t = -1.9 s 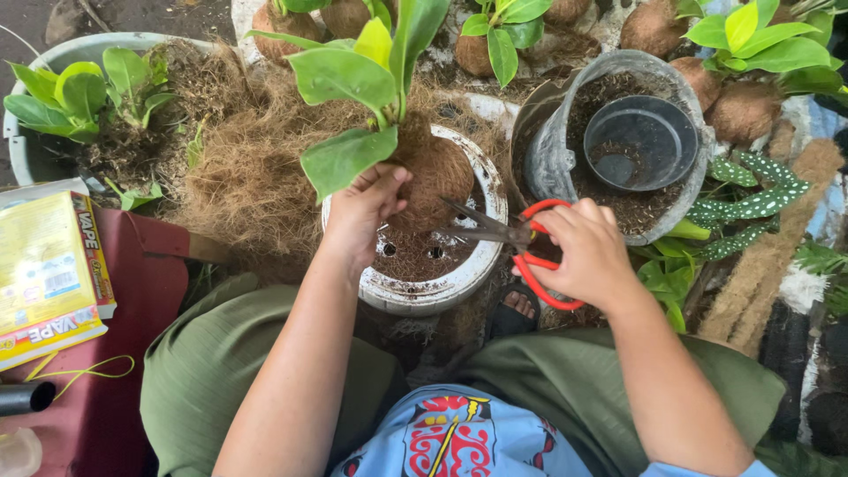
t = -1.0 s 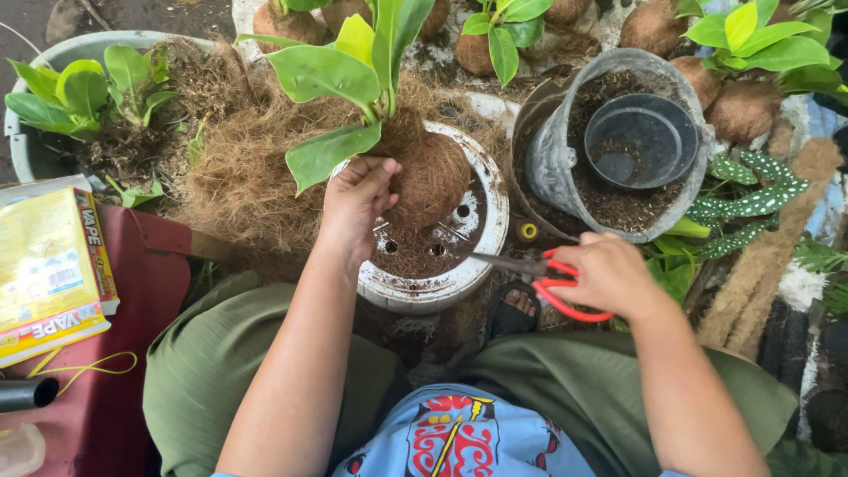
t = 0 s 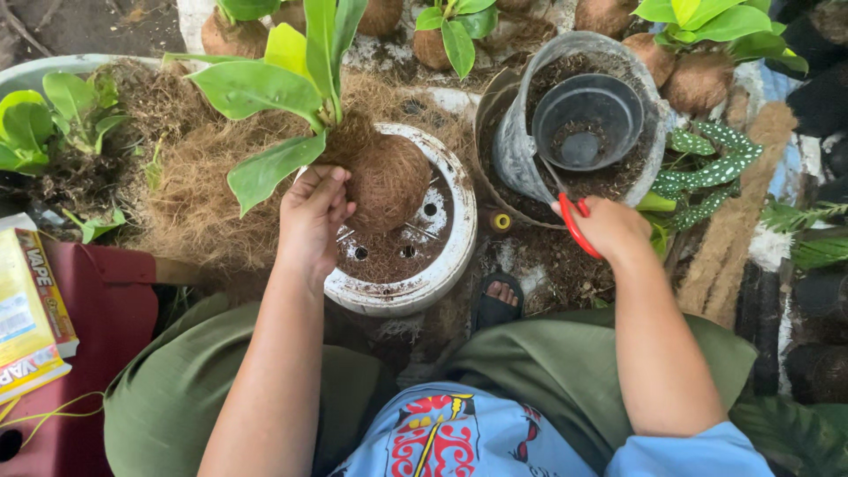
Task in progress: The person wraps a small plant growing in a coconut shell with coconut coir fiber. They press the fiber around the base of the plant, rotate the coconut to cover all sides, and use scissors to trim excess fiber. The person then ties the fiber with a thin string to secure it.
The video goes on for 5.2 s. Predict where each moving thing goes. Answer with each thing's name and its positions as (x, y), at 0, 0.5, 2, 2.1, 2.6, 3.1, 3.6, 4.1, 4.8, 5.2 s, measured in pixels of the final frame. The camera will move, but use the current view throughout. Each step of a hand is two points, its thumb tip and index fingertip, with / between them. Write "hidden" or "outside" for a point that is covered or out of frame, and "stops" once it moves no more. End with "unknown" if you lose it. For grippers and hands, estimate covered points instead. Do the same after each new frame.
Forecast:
left hand: (339, 172)/(341, 176) (341, 169)/(344, 175) (359, 189)/(354, 192) (359, 187)/(353, 194) (360, 187)/(359, 188) (366, 187)/(367, 188) (364, 184)/(365, 186) (364, 185)/(365, 186) (370, 183)/(371, 185) (369, 177)/(369, 176)
right hand: (554, 207)/(582, 215) (559, 193)/(584, 202) (209, 360)/(214, 356) (215, 360)/(222, 358) (230, 362)/(240, 359) (225, 363)/(240, 359) (222, 367)/(240, 360) (225, 369)/(246, 361) (248, 375)/(252, 361) (285, 369)/(271, 346)

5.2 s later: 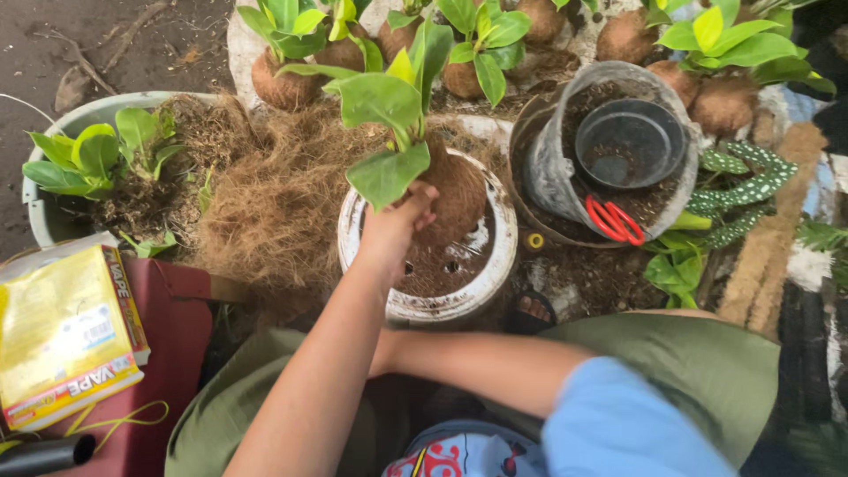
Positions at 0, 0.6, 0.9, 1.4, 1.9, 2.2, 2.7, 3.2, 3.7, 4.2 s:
leafy plant in coir-wrapped ball: (444, 191) (444, 208) (449, 198) (451, 187) (450, 189) (449, 190) (449, 188) (439, 180) stops
left hand: (428, 193)/(427, 192) (430, 188)/(429, 191) (429, 192)/(430, 194) (429, 193)/(430, 194) (426, 189)/(426, 193) (427, 191)/(422, 191) (425, 189)/(426, 193) (428, 195)/(429, 185) (434, 197)/(435, 182) (434, 192)/(433, 172)
right hand: (338, 381)/(322, 358) (466, 215)/(460, 185) (457, 191)/(455, 176) (461, 207)/(469, 187) (567, 125)/(563, 121) (483, 167)/(482, 147) (451, 167)/(451, 160) (461, 183)/(462, 178) (461, 192)/(460, 185) (461, 192)/(463, 184)

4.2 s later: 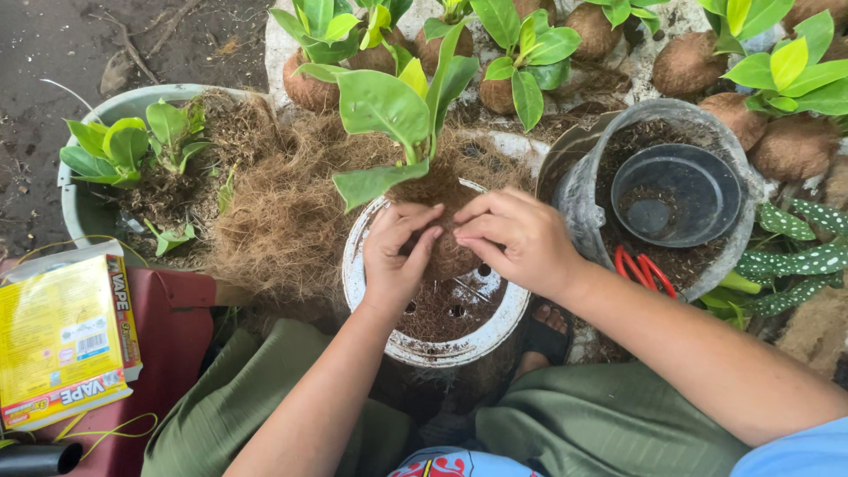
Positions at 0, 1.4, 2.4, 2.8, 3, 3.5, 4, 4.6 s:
left hand: (439, 231)/(439, 211) (447, 230)/(428, 210) (444, 230)/(428, 203) stops
right hand: (463, 242)/(466, 234) (455, 233)/(458, 229) (451, 213)/(460, 208) (465, 222)/(470, 216) (466, 249)/(463, 242) (439, 234)/(445, 223) (443, 220)/(445, 210) (450, 224)/(452, 220)

